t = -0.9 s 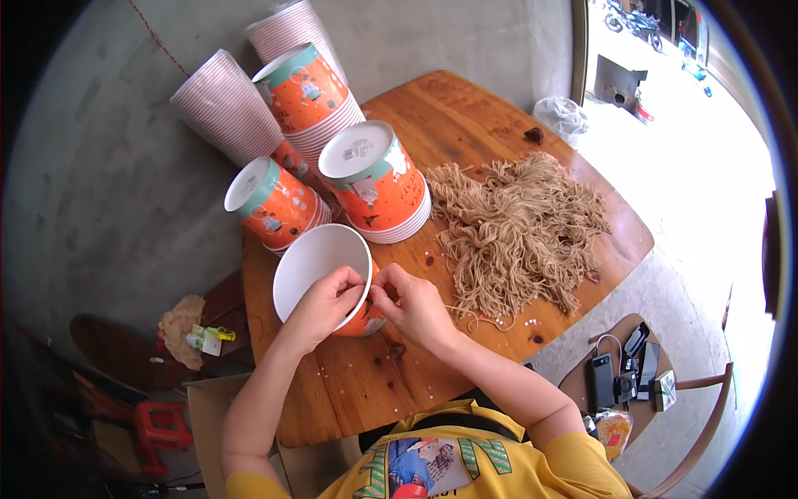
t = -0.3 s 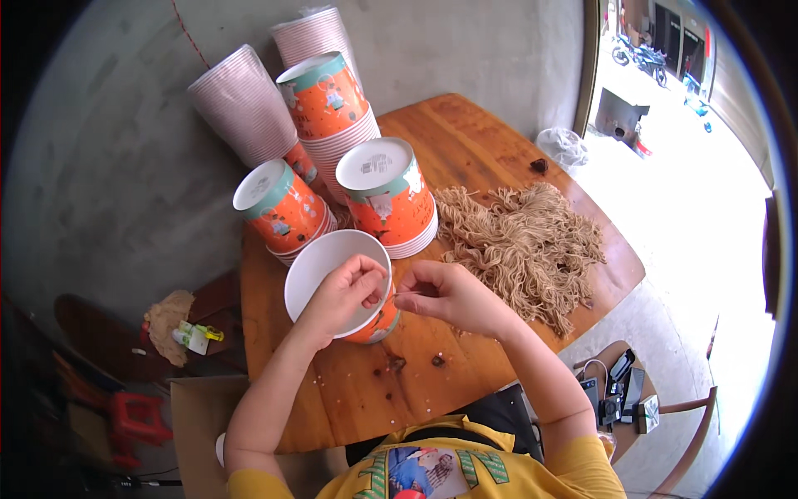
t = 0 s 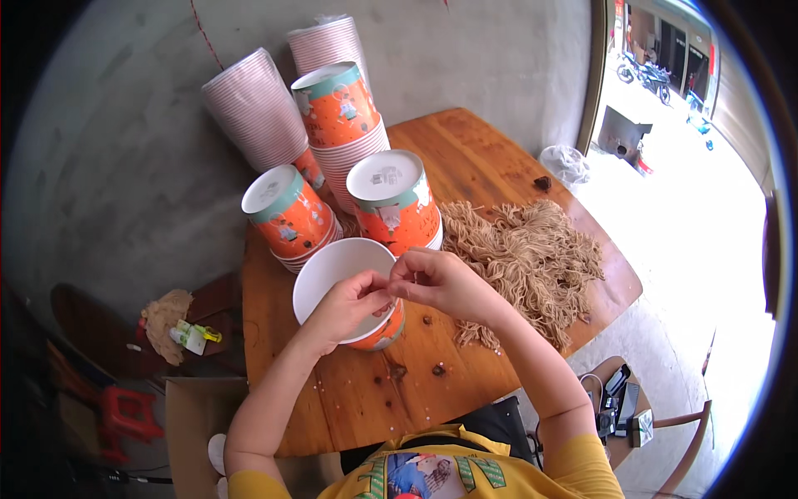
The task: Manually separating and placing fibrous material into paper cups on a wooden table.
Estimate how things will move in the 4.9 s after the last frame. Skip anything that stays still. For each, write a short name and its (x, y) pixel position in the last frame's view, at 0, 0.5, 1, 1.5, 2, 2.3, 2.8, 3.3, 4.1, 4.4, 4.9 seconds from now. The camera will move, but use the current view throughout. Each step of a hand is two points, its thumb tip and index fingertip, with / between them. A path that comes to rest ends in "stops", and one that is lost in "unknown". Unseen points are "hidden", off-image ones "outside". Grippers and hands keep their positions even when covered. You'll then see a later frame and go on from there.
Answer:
strand of tan twine: (389, 288) (402, 288) (397, 300) (393, 298) (394, 300) (394, 300) (398, 296) (399, 297) (409, 295) (408, 294) (409, 306)
left hand: (390, 291)/(396, 291) (397, 288)/(398, 297) (390, 293)/(394, 289) (394, 303)/(393, 283) (388, 300)/(384, 294) (389, 302)/(383, 295) (395, 300)/(388, 269) (400, 301)/(394, 269) (397, 298)/(396, 292) (398, 300)/(398, 293) (405, 306)/(402, 301)
right hand: (395, 290)/(400, 285) (403, 295)/(415, 298) (400, 301)/(403, 304) (400, 301)/(411, 296) (398, 302)/(408, 300) (400, 304)/(408, 300) (406, 298)/(413, 292) (407, 299)/(408, 290) (417, 297)/(416, 294) (414, 296)/(415, 289) (418, 305)/(421, 298)

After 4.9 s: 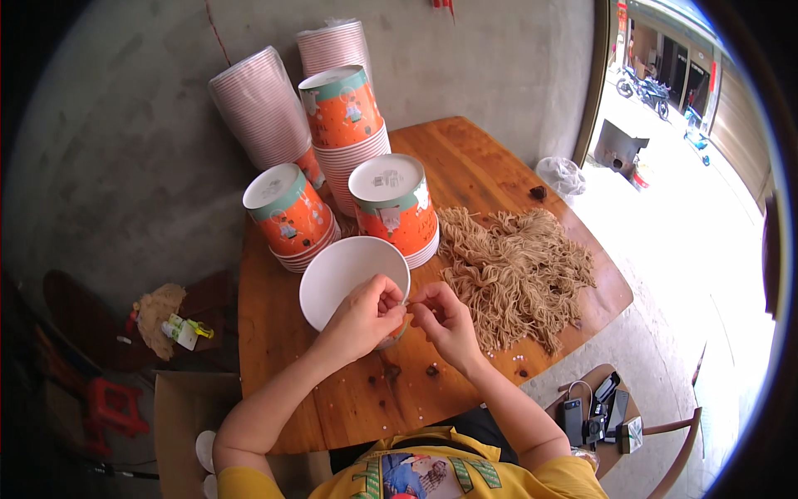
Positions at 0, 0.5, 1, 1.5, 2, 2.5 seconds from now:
left hand: (402, 306)/(400, 302) (392, 303)/(392, 306) (392, 300)/(393, 300) (394, 294)/(394, 299) (390, 289)/(389, 294) (393, 301)/(396, 303)

